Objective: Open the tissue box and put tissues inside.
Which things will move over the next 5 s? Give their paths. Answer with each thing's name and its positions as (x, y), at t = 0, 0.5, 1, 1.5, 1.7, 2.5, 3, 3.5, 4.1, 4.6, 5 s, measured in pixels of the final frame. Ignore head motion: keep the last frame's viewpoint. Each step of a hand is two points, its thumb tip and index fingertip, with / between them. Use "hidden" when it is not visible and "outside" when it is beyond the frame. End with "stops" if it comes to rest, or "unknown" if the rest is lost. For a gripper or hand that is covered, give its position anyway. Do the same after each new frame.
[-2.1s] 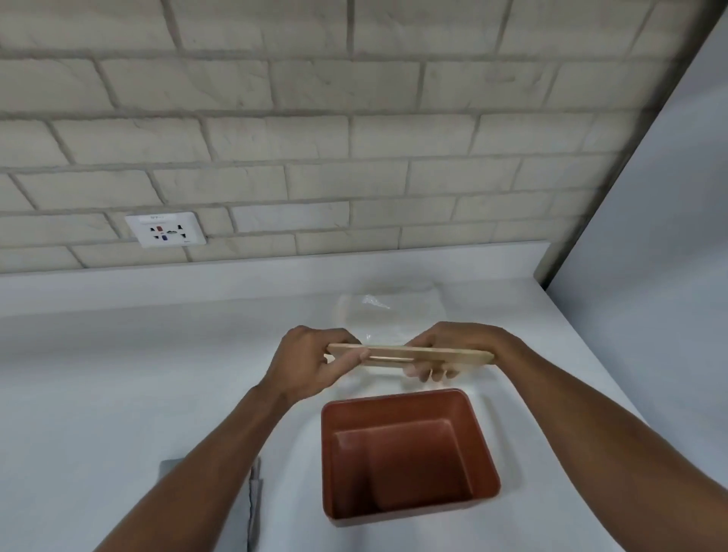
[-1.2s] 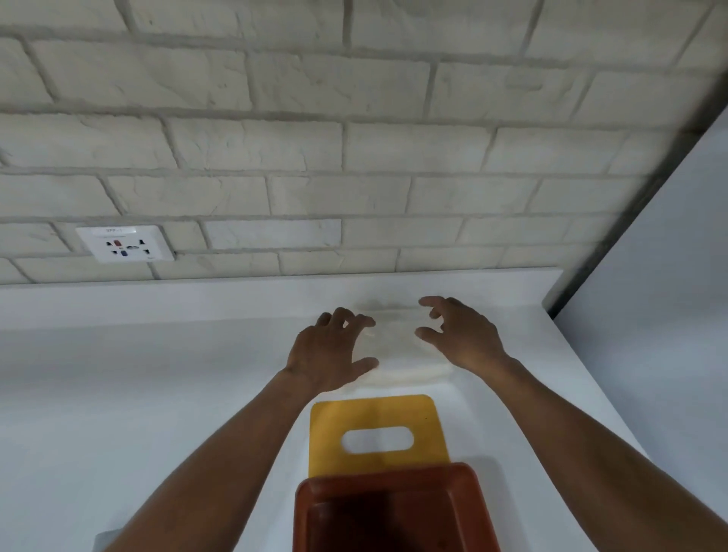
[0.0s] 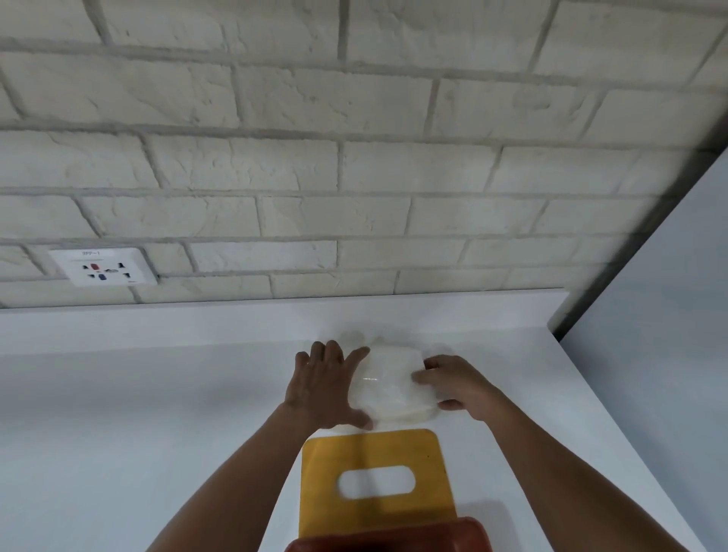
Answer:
stack of white tissues: (390, 385) (390, 387) (390, 388) (383, 384) (379, 378) (383, 380) (385, 383) (387, 385) (400, 388) (412, 388) (445, 356)
clear plastic wrapper: (389, 385) (388, 387) (389, 389) (384, 385) (380, 379) (388, 382) (380, 379) (370, 375) (360, 382) (347, 379) (340, 372)
left hand: (374, 421)/(362, 343) (373, 423)/(359, 344) (375, 428)/(366, 348) (345, 354)/(330, 350) (335, 335)/(333, 335) (349, 341)/(341, 332) (334, 310)/(337, 323) (319, 295)/(322, 316) (345, 362)/(310, 329) (354, 410)/(349, 383) (347, 408)/(347, 387)
right hand: (416, 374)/(418, 376) (402, 378)/(414, 381) (405, 373)/(409, 380) (430, 355)/(421, 367) (436, 364)/(431, 372) (434, 343)/(416, 353) (426, 365)/(416, 379) (426, 372)/(421, 375) (436, 361)/(441, 357) (443, 376)/(445, 361) (469, 331)/(468, 325)

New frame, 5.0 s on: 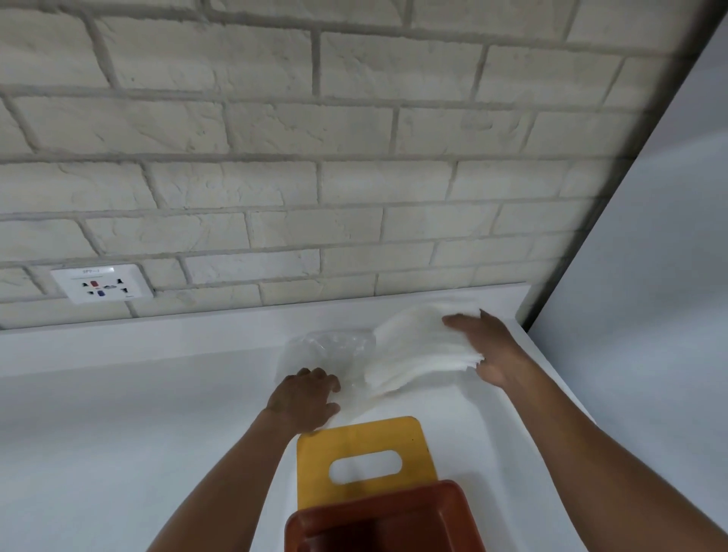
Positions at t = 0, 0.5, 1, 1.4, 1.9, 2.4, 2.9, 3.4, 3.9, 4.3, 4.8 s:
stack of white tissues: (421, 345) (383, 262) (386, 352) (373, 322) (372, 334) (369, 393) (379, 445) (402, 548) (386, 538) (391, 545) (392, 538)
clear plastic wrapper: (329, 368) (356, 364) (358, 394) stops
left hand: (337, 402)/(336, 384) (369, 413)/(367, 379) (293, 317)/(334, 334) (336, 315)/(321, 295) (332, 330)/(323, 305) (336, 380)/(324, 372) (327, 448)/(329, 415) outside/(354, 515) (324, 511)/(342, 501) (326, 534)/(336, 498) outside/(363, 522)
right hand: (440, 321)/(440, 317) (424, 250)/(414, 242) (416, 326)/(419, 317) (414, 293)/(404, 307) (436, 305)/(410, 323) (402, 384)/(403, 381) (415, 455)/(412, 432) (436, 541)/(455, 504) (419, 531)/(449, 495) (423, 532)/(445, 473) outside/(403, 508)

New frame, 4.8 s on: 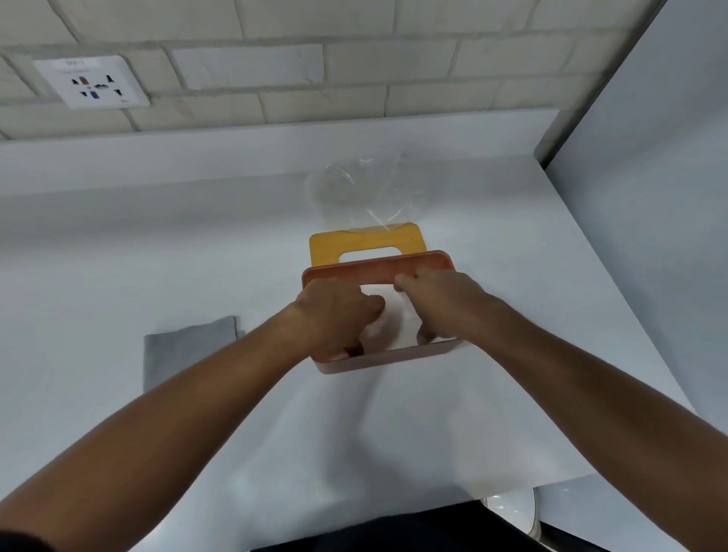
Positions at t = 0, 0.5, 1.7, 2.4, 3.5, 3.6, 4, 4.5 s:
yellow slotted wooden lid: (370, 250) (370, 250) (370, 250) (370, 250) (370, 240) (374, 228) (377, 243) (389, 301)
left hand: (362, 333)/(368, 300) (372, 335)/(369, 304) (380, 286)/(373, 279) (375, 294)/(373, 297) (345, 210)/(318, 221) (341, 199)/(318, 217) (328, 215)/(318, 233) (358, 288)/(313, 269)
right hand: (427, 338)/(402, 290) (416, 333)/(398, 285) (393, 294)/(397, 287) (392, 308)/(391, 310) (417, 225)/(421, 231) (422, 213)/(426, 216) (436, 232)/(437, 232) (423, 278)/(454, 253)

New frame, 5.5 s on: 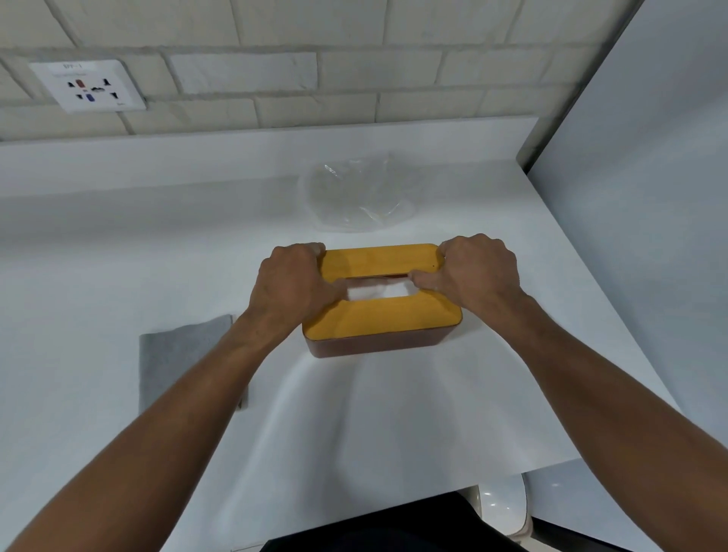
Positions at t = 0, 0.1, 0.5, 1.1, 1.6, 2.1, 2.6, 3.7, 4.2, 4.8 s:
yellow slotted wooden lid: (379, 288) (380, 291) (383, 292) (385, 287) (385, 281) (385, 280) (384, 276) (388, 276) (387, 274) (378, 271)
reddish-brown tissue box base: (381, 314) (382, 317) (386, 317) (387, 314) (387, 307) (387, 305) (385, 301) (388, 301) (388, 299) (383, 293)
stack of white tissues: (380, 291) (380, 294) (383, 293) (384, 289) (384, 284) (386, 282) (385, 277) (394, 277) (366, 270) (366, 270)
left hand: (349, 278)/(320, 256) (352, 279)/(324, 253) (360, 275)/(328, 253) (350, 271)/(331, 252) (327, 267)/(329, 249) (343, 347)/(316, 236) (335, 325)/(332, 255) (334, 328)/(332, 252) (349, 328)/(336, 226) (347, 338)/(345, 230)
right hand: (412, 272)/(447, 272) (414, 276)/(449, 275) (416, 276)/(449, 274) (407, 276)/(423, 236) (401, 271)/(413, 235) (443, 327)/(426, 252) (435, 316)/(425, 247) (446, 317)/(438, 249) (418, 264)/(427, 217) (370, 283)/(394, 297)

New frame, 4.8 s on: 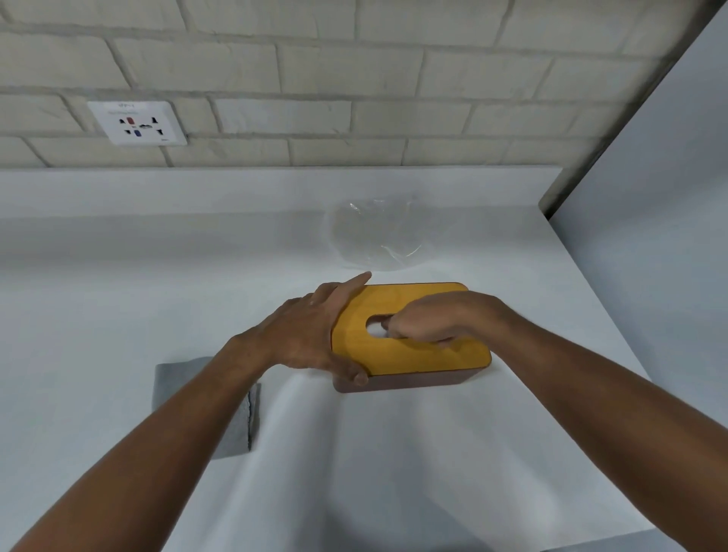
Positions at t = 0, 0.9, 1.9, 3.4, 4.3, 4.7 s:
yellow slotted wooden lid: (407, 327) (423, 307) stops
reddish-brown tissue box base: (409, 347) (419, 328) stops
single white tissue: hidden (392, 324) (386, 324) (403, 292) (415, 274) (415, 251)
left hand: (366, 386)/(370, 273) (401, 331)/(389, 296) (378, 310)/(386, 310) (387, 300)/(377, 286) (402, 267)/(382, 275) (385, 237)/(382, 225)
right hand: (391, 329)/(415, 345) (406, 317)/(402, 312) (391, 319)/(398, 317) (412, 294)/(426, 292) (438, 276)/(442, 258) (444, 250)/(444, 236)

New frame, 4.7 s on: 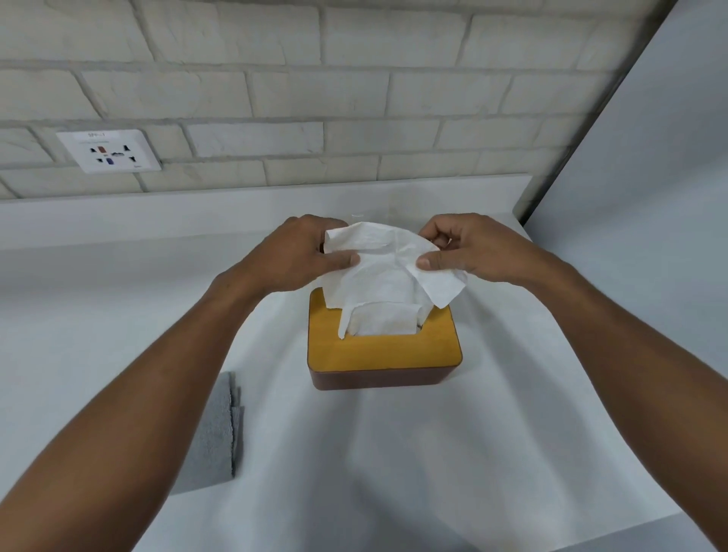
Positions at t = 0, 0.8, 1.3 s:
single white tissue: (389, 266) (389, 211) (391, 231)
left hand: (359, 254)/(356, 242) (349, 178)/(348, 183) (374, 223)/(375, 226)
right hand: (416, 264)/(416, 250) (451, 187)/(447, 180) (411, 232)/(404, 220)

